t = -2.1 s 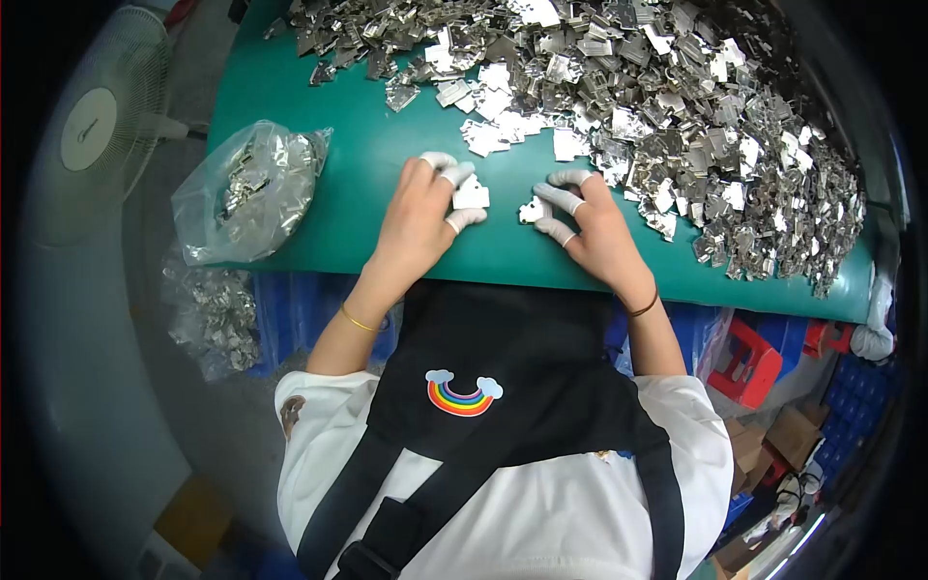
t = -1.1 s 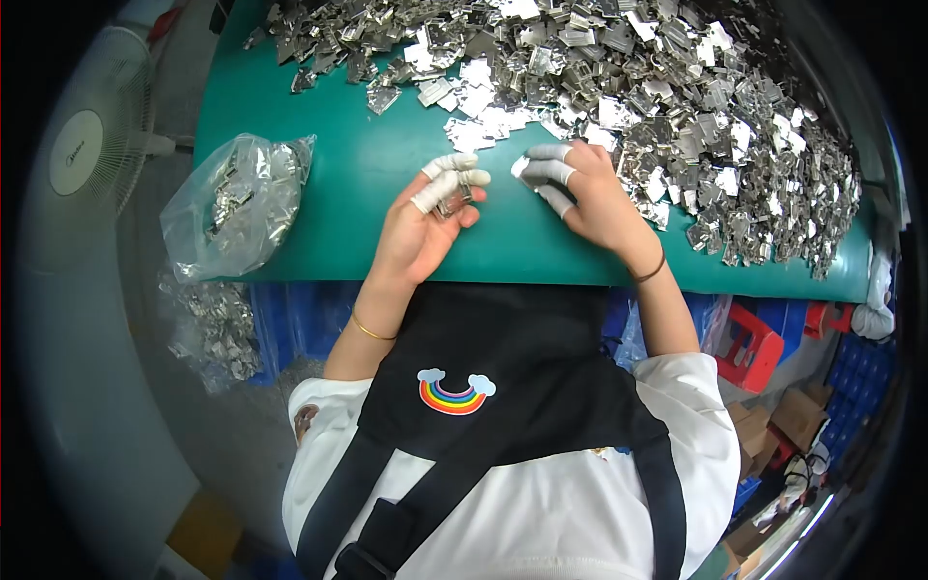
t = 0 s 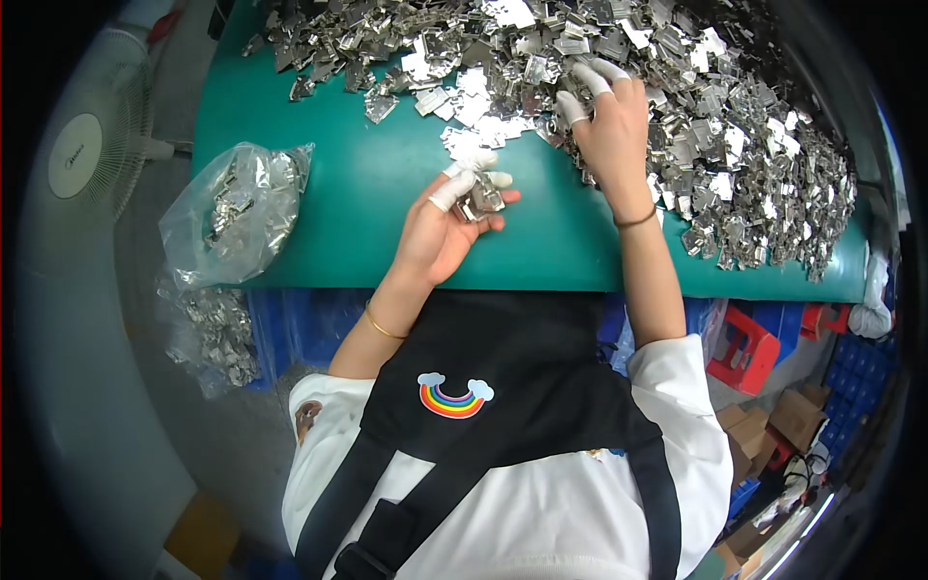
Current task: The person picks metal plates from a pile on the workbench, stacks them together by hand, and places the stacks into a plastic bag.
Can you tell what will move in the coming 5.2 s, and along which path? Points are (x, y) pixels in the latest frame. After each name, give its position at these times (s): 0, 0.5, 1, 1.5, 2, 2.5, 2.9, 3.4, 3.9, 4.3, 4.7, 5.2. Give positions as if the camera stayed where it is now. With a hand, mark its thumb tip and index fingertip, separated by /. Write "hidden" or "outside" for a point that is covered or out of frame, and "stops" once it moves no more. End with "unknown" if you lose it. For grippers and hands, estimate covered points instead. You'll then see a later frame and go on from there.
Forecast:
stack of metal plates: (480, 199) (457, 192) (472, 190) (479, 200) (448, 185) (484, 195) (503, 204) (466, 224) (491, 238) (495, 253) (493, 237) (501, 219)
metal plate: hidden hidden hidden hidden (519, 193) (543, 193) hidden hidden hidden hidden hidden hidden
metal plate: hidden hidden hidden hidden hidden hidden hidden (540, 203) (537, 246) hidden hidden hidden
left hand: (468, 174)/(486, 155) (443, 170)/(467, 157) (493, 189)/(495, 162) (489, 195)/(498, 168) (457, 182)/(465, 159) (502, 194)/(509, 170) (520, 210)/(528, 180) (476, 225)/(481, 191) (515, 254)/(512, 212) (492, 245)/(506, 213) (525, 256)/(519, 207) (485, 203)/(512, 176)
right hand: (571, 89)/(579, 66) (535, 206)/(537, 154) (529, 212)/(544, 155) (569, 101)/(571, 89) (515, 211)/(539, 173) (568, 191)/(558, 175) (582, 181)/(591, 164) (553, 194)/(553, 178) (536, 261)/(544, 223) (600, 190)/(600, 171) (573, 230)/(559, 228) (644, 198)/(646, 179)

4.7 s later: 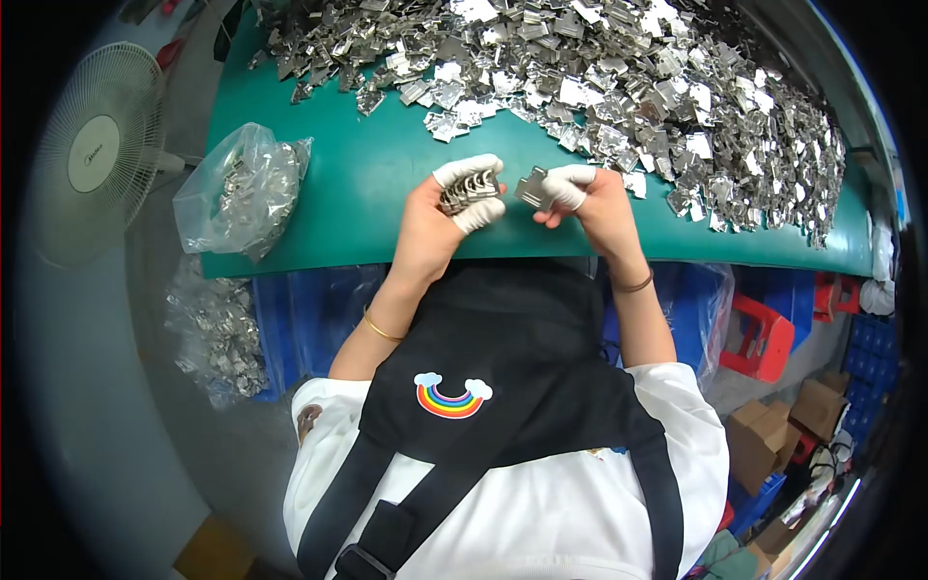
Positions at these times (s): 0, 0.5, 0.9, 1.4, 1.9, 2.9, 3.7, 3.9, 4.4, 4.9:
stack of metal plates: (470, 191) (477, 178) (497, 164) (471, 164) (491, 147) (519, 125) hidden hidden hidden hidden
metal plate: hidden hidden (586, 147) (544, 161) hidden hidden hidden hidden hidden hidden
metal plate: hidden hidden hidden hidden hidden hidden hidden hidden (555, 190) (537, 182)
left hand: (500, 204)/(492, 164) (460, 162)/(485, 142) (492, 154)/(504, 134) (469, 152)/(482, 134) (514, 157)/(499, 123) (392, 135)/(394, 104) (177, 192)/(157, 176) (468, 128)/(471, 101) (523, 114)/(561, 111) (497, 182)/(499, 136)
right hand: (546, 181)/(535, 185) (618, 157)/(616, 136) (600, 157)/(601, 147) (545, 180)/(548, 150) (524, 149)/(518, 127) (551, 109)/(505, 106) (332, 162)/(311, 126) (546, 151)/(552, 116) (561, 186)/(550, 172) (538, 211)/(544, 160)

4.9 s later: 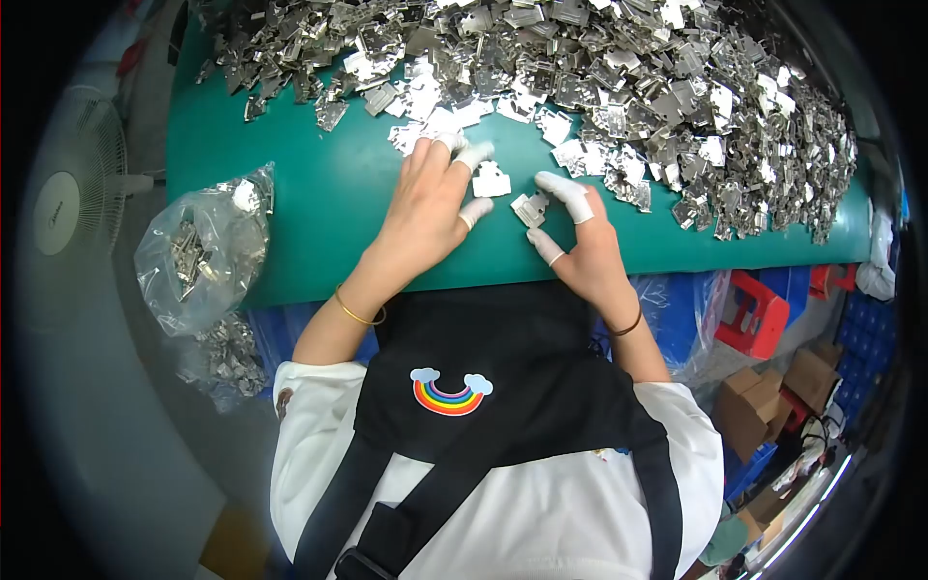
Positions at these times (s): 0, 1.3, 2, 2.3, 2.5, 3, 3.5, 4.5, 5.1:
stack of metal plates: (490, 181) (487, 180) (473, 179) (463, 173) (457, 183) (460, 163) (447, 189) (458, 184) (439, 194)
metal plate: hidden hidden (532, 160) (496, 163) hidden hidden hidden hidden hidden
left hand: (484, 208)/(485, 155) (518, 194)/(513, 152) (479, 168)/(490, 137) (483, 177)/(483, 139) (445, 164)/(466, 141) (481, 171)/(474, 134) (442, 175)/(462, 147) (452, 179)/(469, 144) (412, 183)/(440, 150)
right hand: (530, 240)/(539, 187) (558, 172)/(549, 174) (560, 153)/(539, 156) (508, 162)/(497, 161) (546, 88)/(551, 75) (504, 176)/(499, 164) (549, 119)/(527, 95) (492, 200)/(484, 145) (496, 141)/(506, 103)

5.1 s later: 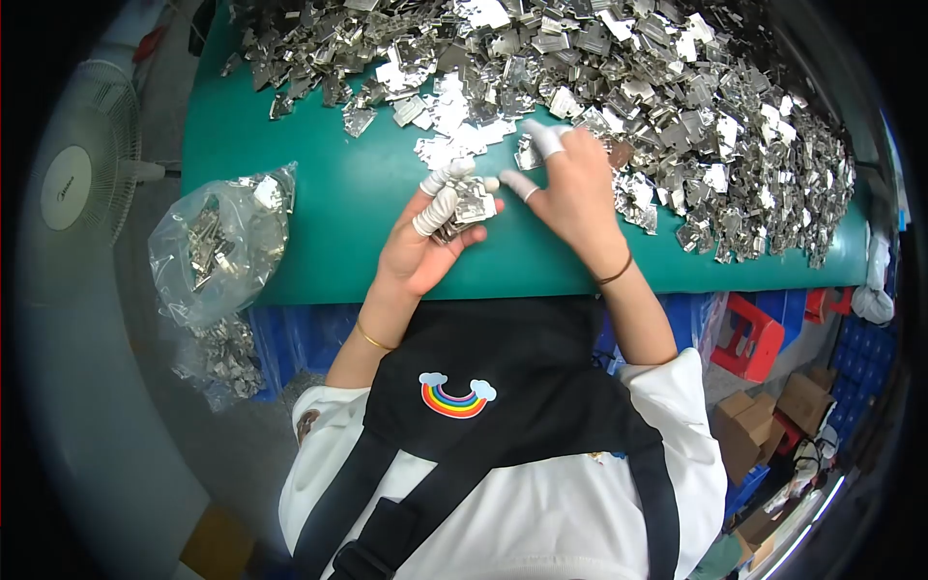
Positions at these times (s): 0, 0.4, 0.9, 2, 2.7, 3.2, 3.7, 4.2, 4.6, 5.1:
clear plastic bag of metal plates: (223, 244) (223, 244) (223, 244) (201, 262) (230, 204) (239, 233) stops
stack of metal plates: (464, 206) (463, 194) (489, 191) hidden hidden hidden hidden hidden hidden hidden
stack of metal plates: hidden hidden hidden hidden hidden (437, 159) (438, 198) (420, 197) (451, 218) (437, 215)
metal plate: hidden hidden hidden hidden hidden hidden (493, 154) (493, 154) (506, 158) (521, 164)
left hand: (441, 193)/(467, 164) (473, 189)/(472, 156) (449, 166)/(488, 134) (171, 298)/(141, 280) (160, 256)/(149, 242) (441, 171)/(441, 134) (457, 217)/(454, 178) (431, 204)/(441, 175) (427, 189)/(459, 179) (447, 208)/(455, 185)
right hand: (520, 160)/(531, 125) (567, 160)/(556, 142) (476, 231)/(503, 150) (187, 277)/(162, 256) (225, 165)/(221, 124) (479, 162)/(475, 148) (529, 193)/(533, 178) (512, 213)/(515, 188) (480, 190)/(468, 170) (543, 164)/(532, 148)

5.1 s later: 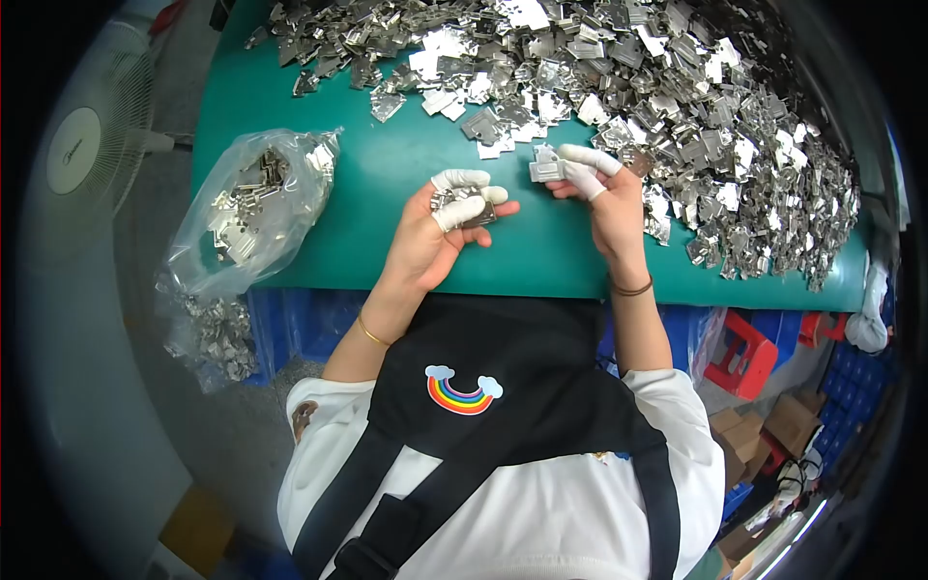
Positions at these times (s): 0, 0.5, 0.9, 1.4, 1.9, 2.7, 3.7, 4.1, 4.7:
stack of metal plates: (464, 207) (509, 211) (499, 201) (520, 205) (519, 200) (507, 195) (509, 211) (495, 201) (502, 204)
left hand: (475, 201)/(484, 178) (514, 199)/(531, 183) (509, 192)/(522, 173) (545, 216)/(540, 174) (529, 198)/(541, 172) (513, 193)/(522, 162) (508, 200)/(525, 178) (500, 188)/(512, 164) (501, 196)/(513, 167)
right hand: (570, 167)/(560, 150) (550, 214)/(548, 190) (596, 178)/(603, 154) (547, 224)/(547, 198) (641, 175)/(631, 159) (591, 191)/(595, 165) (614, 152)/(617, 127) (599, 176)/(589, 175) (565, 161)/(577, 136)

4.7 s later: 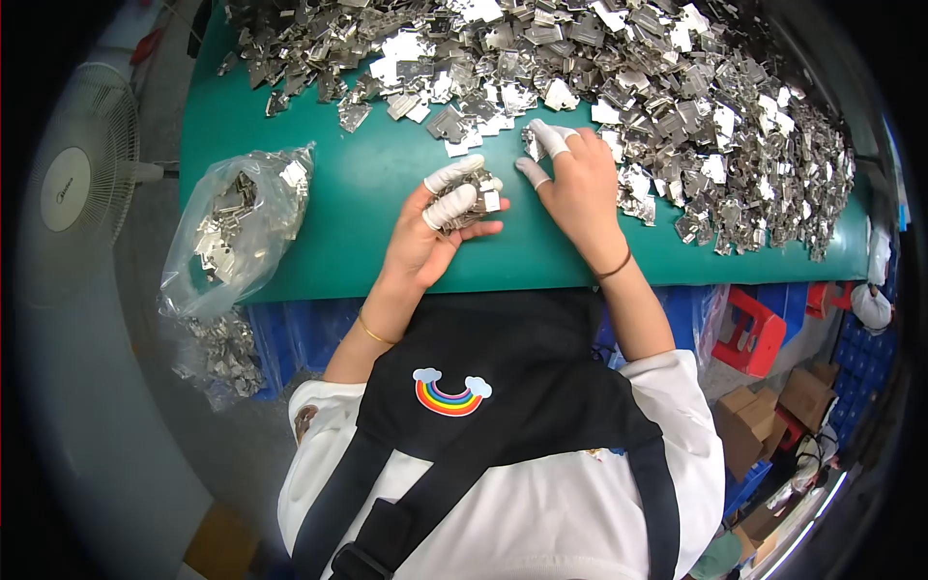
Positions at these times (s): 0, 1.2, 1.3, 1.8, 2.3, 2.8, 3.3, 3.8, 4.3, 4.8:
clear plastic bag of metal plates: (238, 228) (238, 228) (238, 228) (238, 228) (201, 234) (212, 191) (236, 171) (227, 178) stops
stack of metal plates: (470, 200) (533, 156) (539, 155) (457, 141) (183, 259) hidden hidden hidden hidden hidden
stack of metal plates: hidden hidden hidden hidden hidden hidden hidden hidden (456, 200) (387, 206)
metal plate: hidden hidden hidden hidden hidden hidden hidden (455, 161) (522, 187) hidden
left hand: (467, 192)/(478, 162) (447, 183)/(464, 136) (434, 175)/(453, 131) (187, 260)/(178, 243) (157, 243)/(148, 211) (137, 250)/(130, 207) (167, 221)/(153, 189) (393, 161)/(386, 133) (450, 190)/(458, 171) (368, 180)/(399, 176)
right hand: (531, 149)/(540, 122) (564, 153)/(531, 138) (577, 145)/(533, 138) (509, 103)/(436, 112) (195, 273)/(183, 244) (189, 117)/(191, 102) (326, 130)/(330, 102) (465, 145)/(453, 132) (548, 179)/(529, 167) (463, 204)/(450, 159)

